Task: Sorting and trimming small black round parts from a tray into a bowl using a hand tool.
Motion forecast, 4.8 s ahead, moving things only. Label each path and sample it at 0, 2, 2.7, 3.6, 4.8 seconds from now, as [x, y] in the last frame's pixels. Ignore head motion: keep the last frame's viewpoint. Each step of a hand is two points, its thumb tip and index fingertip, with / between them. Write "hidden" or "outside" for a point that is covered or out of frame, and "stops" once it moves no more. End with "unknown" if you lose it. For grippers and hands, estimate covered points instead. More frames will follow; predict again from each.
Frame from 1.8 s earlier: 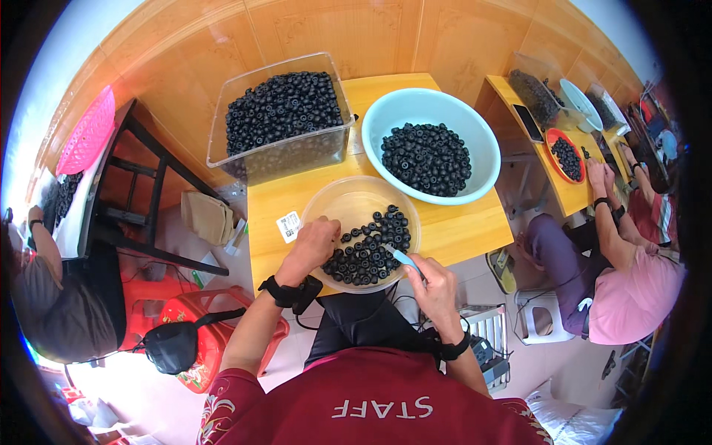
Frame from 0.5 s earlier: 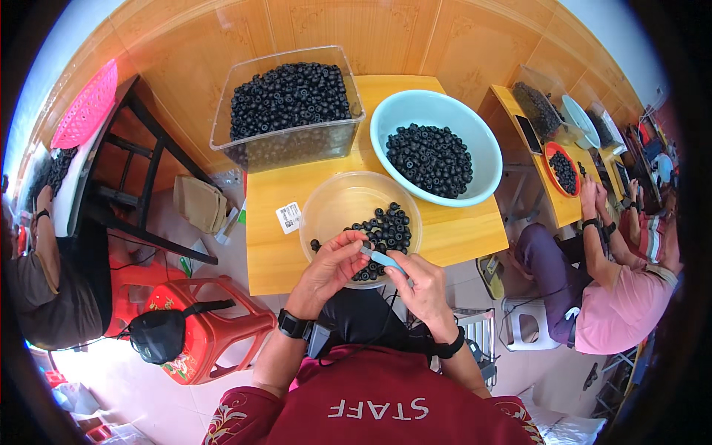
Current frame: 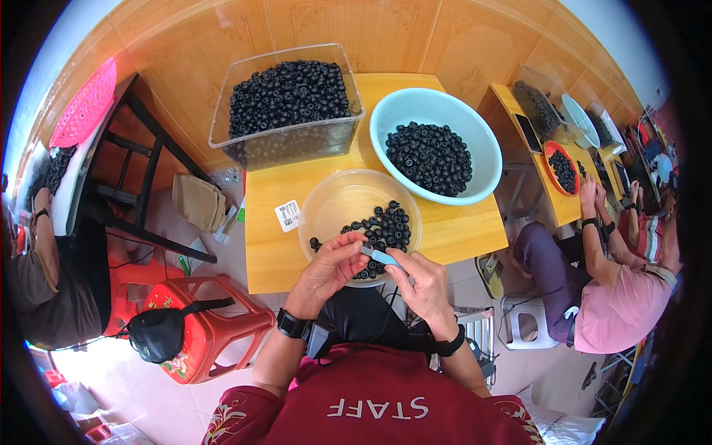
light blue trimming knife: hidden [405, 257] [401, 255] [376, 264] [393, 247]
small black round part: hidden hidden [349, 231] [358, 252] [343, 242]
left hand: [356, 243]/[363, 236] [341, 224]/[341, 215] [347, 233]/[348, 225] [349, 251]/[352, 242] [348, 247]/[343, 235]

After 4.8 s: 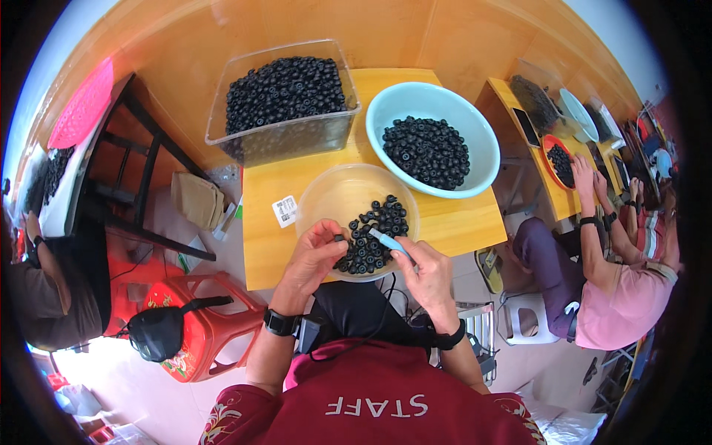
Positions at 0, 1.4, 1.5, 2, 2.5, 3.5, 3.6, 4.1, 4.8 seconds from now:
light blue trimming knife: [389, 243] [402, 259] [402, 256] [384, 257] [387, 250] [392, 238] [392, 239] [388, 253] [392, 260]
small black round part: hidden [350, 218] [348, 212] [361, 239] [360, 245] [358, 247] [357, 243] hidden hidden
left hand: [344, 242]/[339, 231] [351, 225]/[351, 216] [350, 221]/[351, 214] [351, 237]/[355, 229] [350, 243]/[356, 236] [348, 246]/[355, 235] [347, 247]/[353, 231] [337, 234]/[331, 227] [355, 207]/[357, 199]
right hand: [396, 253]/[399, 242] [407, 268]/[409, 260] [407, 267]/[409, 258] [388, 268]/[392, 255] unknown

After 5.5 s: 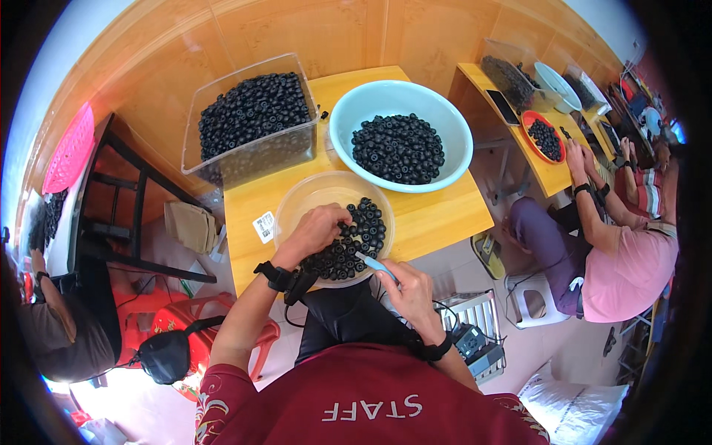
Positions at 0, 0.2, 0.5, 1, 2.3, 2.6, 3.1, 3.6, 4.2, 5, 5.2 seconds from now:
light blue trimming knife: [374, 264] [374, 264] [377, 263] [360, 257] [369, 244] [371, 250] [384, 255] [384, 255] [386, 252] [352, 261] [351, 262]
small black round part: hidden [341, 228] [335, 219] [335, 248] [329, 251] [319, 233] hidden hidden hidden hidden hidden
small black round part: hidden hidden hidden hidden hidden hidden hidden hidden [334, 217] [335, 249] [334, 250]
left hand: [339, 232]/[345, 223] [339, 233]/[344, 223] [334, 227]/[337, 219] [327, 250]/[332, 238] [326, 258]/[325, 243] [323, 235]/[315, 230] [367, 154]/[368, 141] [344, 220]/[343, 212] [336, 227]/[337, 216] [324, 249]/[331, 241] [325, 251]/[330, 241]
right hand: [381, 273]/[382, 265] [381, 273]/[382, 265] [384, 272]/[384, 263] [369, 266]/[367, 254] [380, 254]/[380, 245] [379, 261]/[380, 252] [392, 266]/[392, 256] [391, 264]/[390, 257] [393, 262]/[394, 254] [360, 271]/[362, 257] [362, 272]/[360, 257]

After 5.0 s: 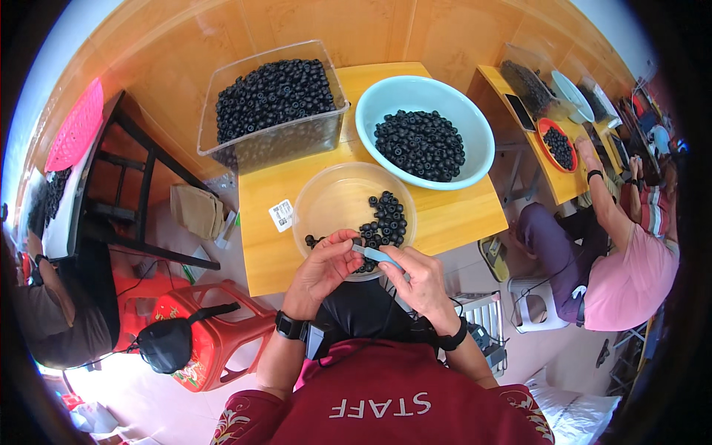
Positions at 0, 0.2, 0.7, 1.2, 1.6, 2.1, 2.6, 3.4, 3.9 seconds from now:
light blue trimming knife: [375, 255] [373, 255] [372, 252] [386, 234] [388, 244] [407, 253] [404, 249] [397, 252] [385, 255]
small black round part: [357, 241] [356, 242] [355, 242] [346, 249] [334, 237] hidden hidden hidden hidden
left hand: [346, 241]/[354, 233] [347, 242]/[352, 233] [341, 244]/[351, 235] [335, 251]/[345, 238] [337, 241]/[332, 230] [394, 127]/[388, 111] [300, 156]/[351, 159] [289, 210]/[283, 158] [327, 329]/[223, 244]
right hand: [382, 265]/[385, 250] [383, 266]/[383, 251] [381, 261]/[381, 248] [395, 246]/[396, 237] [397, 256]/[398, 248] [413, 264]/[413, 257] [405, 260]/[408, 250] [401, 263]/[404, 254] [388, 266]/[393, 255]

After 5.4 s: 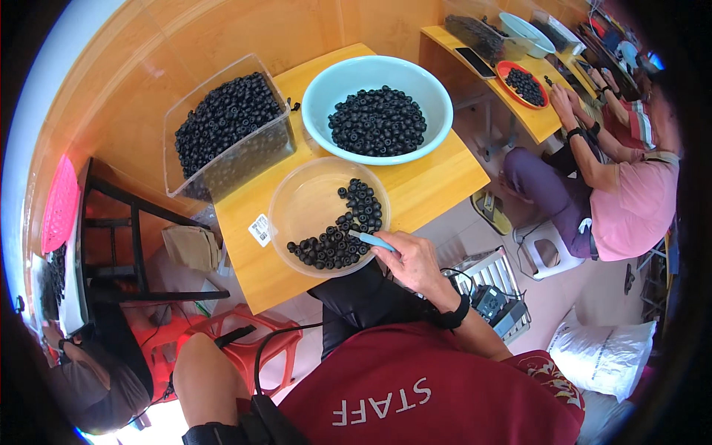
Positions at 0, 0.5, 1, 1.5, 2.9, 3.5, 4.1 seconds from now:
light blue trimming knife: [372, 239] [367, 241] [373, 238] [377, 239] [392, 229] [383, 226] [385, 232]
right hand: [377, 250]/[379, 239] [373, 252]/[374, 241] [379, 249]/[380, 238] [380, 245]/[380, 234] [390, 241]/[397, 209] [377, 241]/[376, 222] [380, 245]/[377, 230]

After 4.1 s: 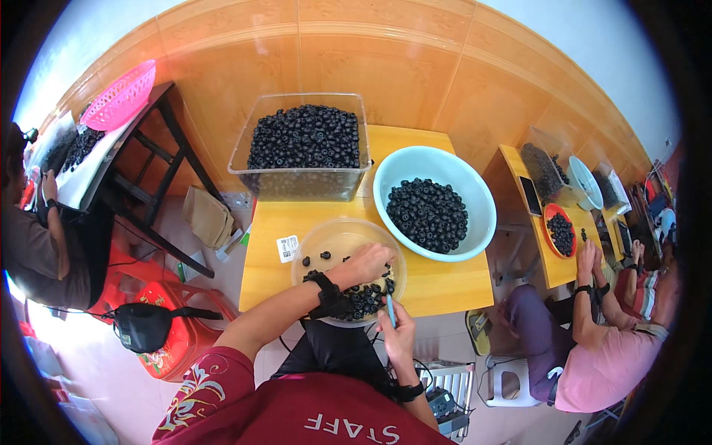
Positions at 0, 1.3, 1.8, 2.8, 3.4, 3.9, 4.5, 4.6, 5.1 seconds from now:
light blue trimming knife: [389, 305] [372, 300] [373, 300] [389, 293] [391, 299] [397, 309] [396, 311] [394, 310] [393, 306]
left hand: [381, 267]/[387, 261] [353, 284]/[359, 278] [352, 285]/[358, 279] [346, 292]/[351, 282] [348, 273]/[343, 268] [390, 220]/[396, 209] [367, 254]/[372, 251] [365, 254]/[370, 249] [348, 275]/[354, 267]
right hand: [379, 313]/[383, 300] [380, 309]/[378, 296] [379, 310]/[381, 297] [392, 304]/[393, 290] [394, 309]/[396, 297] [400, 319]/[401, 307] [400, 320]/[401, 310] [399, 320]/[400, 309] [394, 315]/[396, 301]

